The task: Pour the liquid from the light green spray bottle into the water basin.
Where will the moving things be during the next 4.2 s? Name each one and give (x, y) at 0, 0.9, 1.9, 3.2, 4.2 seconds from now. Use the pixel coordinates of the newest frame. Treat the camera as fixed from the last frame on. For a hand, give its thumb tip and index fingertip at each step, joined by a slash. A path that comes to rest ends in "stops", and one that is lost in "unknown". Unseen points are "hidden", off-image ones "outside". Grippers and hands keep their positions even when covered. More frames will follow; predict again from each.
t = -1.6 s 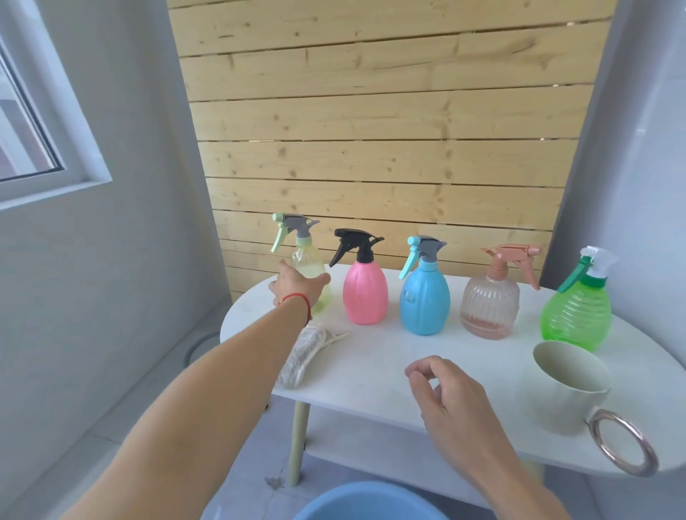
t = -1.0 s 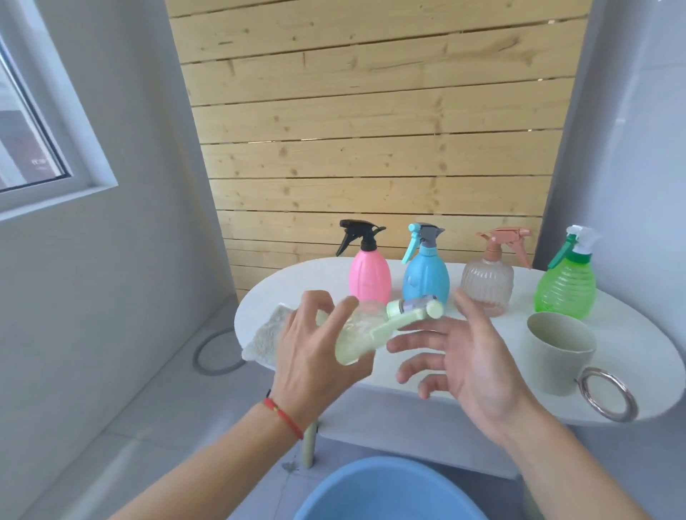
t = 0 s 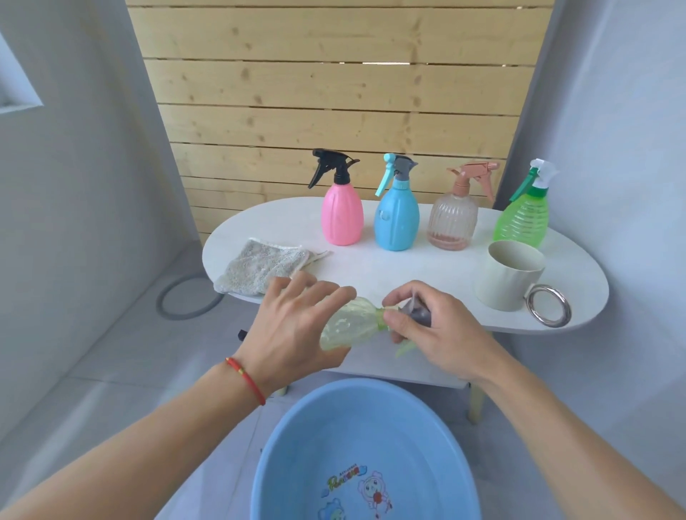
light green translucent bottle: (338, 325) (278, 289) (341, 381) (291, 443) (330, 440)
gray and light green spray head: (416, 314) (436, 280) (435, 290) stops
cream mug with metal ring handle: (509, 276) (509, 276) (519, 281) (348, 490) (394, 388)
left hand: (343, 341)/(347, 298) (290, 307)/(266, 271) (348, 395)/(348, 349) (307, 453)/(310, 407) (342, 452)/(340, 403)
right hand: (382, 313)/(388, 309) (417, 270)/(437, 259) (566, 286)/(562, 316) (372, 488)/(368, 519) (424, 389)/(465, 409)

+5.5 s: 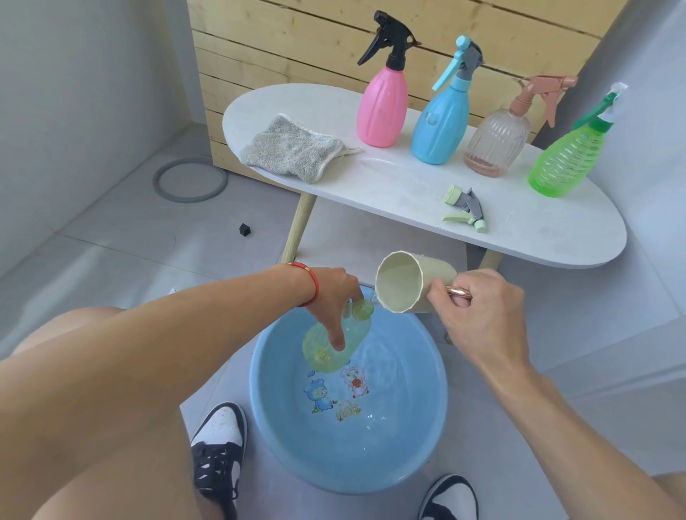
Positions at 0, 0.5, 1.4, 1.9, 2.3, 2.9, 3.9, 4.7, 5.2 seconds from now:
light green translucent bottle: (333, 338) (330, 345) (340, 347) (349, 343) (345, 329) (331, 313) (335, 318) (340, 327) (340, 332)
cream mug with metal ring handle: (413, 282) (418, 279) (420, 266) (413, 257) (394, 325) (343, 374) (420, 281) (412, 277) (415, 275)
left hand: (348, 347)/(354, 310) (346, 351)/(345, 315) (353, 355)/(345, 322) (362, 348)/(352, 316) (358, 324)/(344, 302) (350, 315)/(333, 284) (356, 326)/(353, 290) (360, 336)/(354, 300) (361, 340)/(353, 304)
right hand: (440, 282)/(475, 308) (443, 279)/(467, 308) (448, 269)/(459, 303) (437, 269)/(450, 299) (413, 314)/(422, 340) (355, 395)/(351, 409) (455, 284)/(486, 303) (442, 276)/(468, 302) (445, 275)/(461, 301)

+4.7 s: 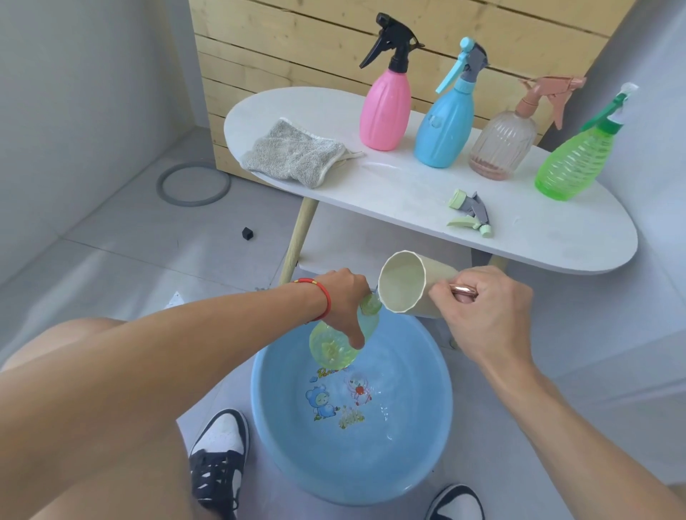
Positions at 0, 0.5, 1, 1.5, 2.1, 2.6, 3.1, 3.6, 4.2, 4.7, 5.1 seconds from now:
light green translucent bottle: (342, 335) (342, 339) (342, 342) (342, 345) (341, 348) (327, 338) (320, 339) (306, 336) (339, 329) (352, 311) (348, 325)
cream mug with metal ring handle: (415, 284) (418, 283) (421, 282) (422, 277) (413, 270) (389, 343) (381, 374) (339, 373) (411, 292) (436, 264) (435, 271)
left hand: (363, 344)/(356, 306) (363, 348)/(355, 311) (363, 351)/(353, 315) (363, 354)/(351, 318) (364, 355)/(351, 318) (349, 347)/(337, 307) (340, 344)/(323, 308) (327, 344)/(312, 309) (351, 331)/(351, 294) (393, 293)/(382, 279) (388, 325)/(376, 287)
right hand: (446, 284)/(473, 311) (449, 283)/(466, 309) (451, 283)/(464, 309) (452, 276)/(461, 310) (437, 283)/(444, 315) (409, 335)/(407, 363) (388, 413)/(375, 409) (370, 379)/(369, 392) (447, 288)/(473, 321) (476, 268)/(499, 304) (476, 276)/(519, 305)

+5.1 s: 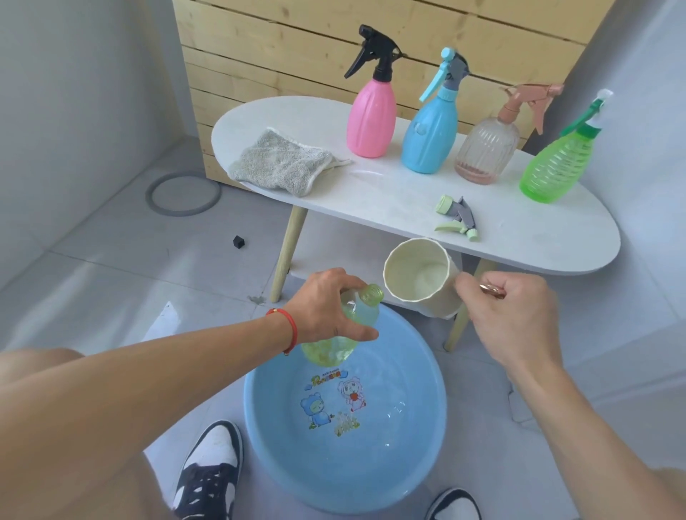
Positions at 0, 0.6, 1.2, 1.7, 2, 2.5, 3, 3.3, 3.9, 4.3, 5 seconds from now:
light green translucent bottle: (339, 332) (341, 337) (340, 342) (338, 345) (336, 347) (336, 348) (333, 341) (325, 341) (314, 336) (309, 338) (329, 340)
cream mug with metal ring handle: (422, 277) (418, 277) (421, 274) (424, 273) (422, 271) (415, 268) (381, 357) (391, 373) (339, 396) (381, 347) (412, 281)
left hand: (378, 332)/(366, 294) (381, 338)/(364, 303) (381, 341)/(364, 307) (381, 343)/(363, 309) (379, 347)/(355, 315) (379, 347)/(350, 315) (368, 322)/(336, 306) (361, 319)/(339, 303) (352, 318)/(334, 306) (347, 325)/(333, 305) (367, 329)/(354, 309)
right hand: (463, 281)/(504, 308) (452, 280)/(489, 308) (457, 277)/(486, 309) (452, 276)/(467, 310) (450, 275)/(460, 312) (441, 279)/(452, 310) (399, 351)/(412, 371) (406, 395)/(397, 393) (365, 397)/(367, 418) (415, 348)/(422, 368) (447, 288)/(484, 305)

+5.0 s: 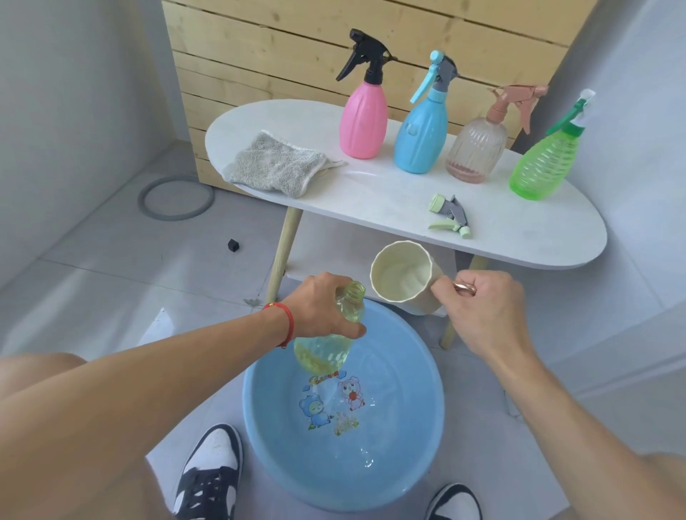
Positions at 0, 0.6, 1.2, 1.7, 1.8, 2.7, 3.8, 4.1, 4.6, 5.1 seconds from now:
light green translucent bottle: (327, 338) (327, 349) (334, 352) (333, 352) (332, 352) (336, 348) (334, 313) (362, 293) (374, 276) (359, 268)
cream mug with metal ring handle: (407, 278) (400, 278) (404, 277) (405, 273) (406, 272) (396, 267) (403, 328) (549, 221) (559, 200) (554, 187)
left hand: (365, 326)/(351, 307) (368, 342)/(354, 316) (374, 344)/(357, 322) (373, 345)/(355, 322) (374, 345)/(357, 319) (376, 342)/(365, 315) (372, 297)/(350, 281) (399, 271)/(386, 255) (413, 256)/(402, 231) (398, 247)/(380, 226)
right hand: (442, 283)/(479, 299) (433, 280)/(463, 305) (438, 278)/(453, 304) (439, 273)/(449, 300) (440, 273)/(449, 302) (427, 275)/(439, 303) (420, 315)/(441, 337) (591, 222)/(578, 257) (591, 198)/(585, 218) (435, 201)/(444, 190)

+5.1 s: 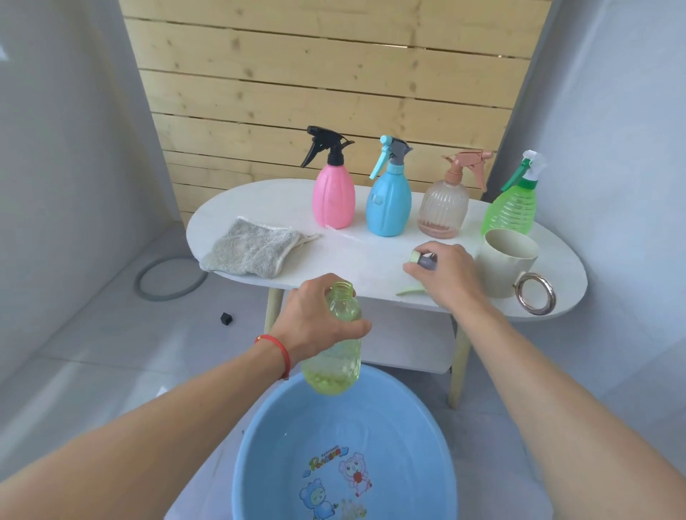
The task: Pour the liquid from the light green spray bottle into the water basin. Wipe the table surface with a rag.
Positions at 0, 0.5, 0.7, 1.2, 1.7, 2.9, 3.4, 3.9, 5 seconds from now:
light green translucent bottle: (333, 347) (306, 349) (305, 353) (310, 361) (338, 396) (325, 397) (330, 311) (261, 181) (256, 175)
gray and light green spray head: (427, 263) (472, 280) (475, 286) (479, 300) (386, 328) (373, 327) (370, 265) (257, 89) (246, 110)
gray rag: (252, 249) (252, 249) (252, 249) (252, 249) (252, 249) (252, 249) (252, 249) (252, 249) (294, 248)
left hand: (369, 322)/(350, 301) (343, 322)/(314, 311) (341, 325)/(307, 316) (341, 349)/(334, 314) (378, 376)/(360, 336) (371, 382)/(363, 324) (355, 333)/(312, 282) (280, 175)/(251, 155) (266, 166)/(248, 152)
right hand: (407, 265)/(415, 253) (442, 298)/(439, 272) (444, 307)/(439, 278) (446, 320)/(439, 294) (368, 351)/(357, 314) (338, 344)/(368, 331) (331, 269)/(362, 276) (328, 182)/(323, 200) (287, 255)/(284, 243)

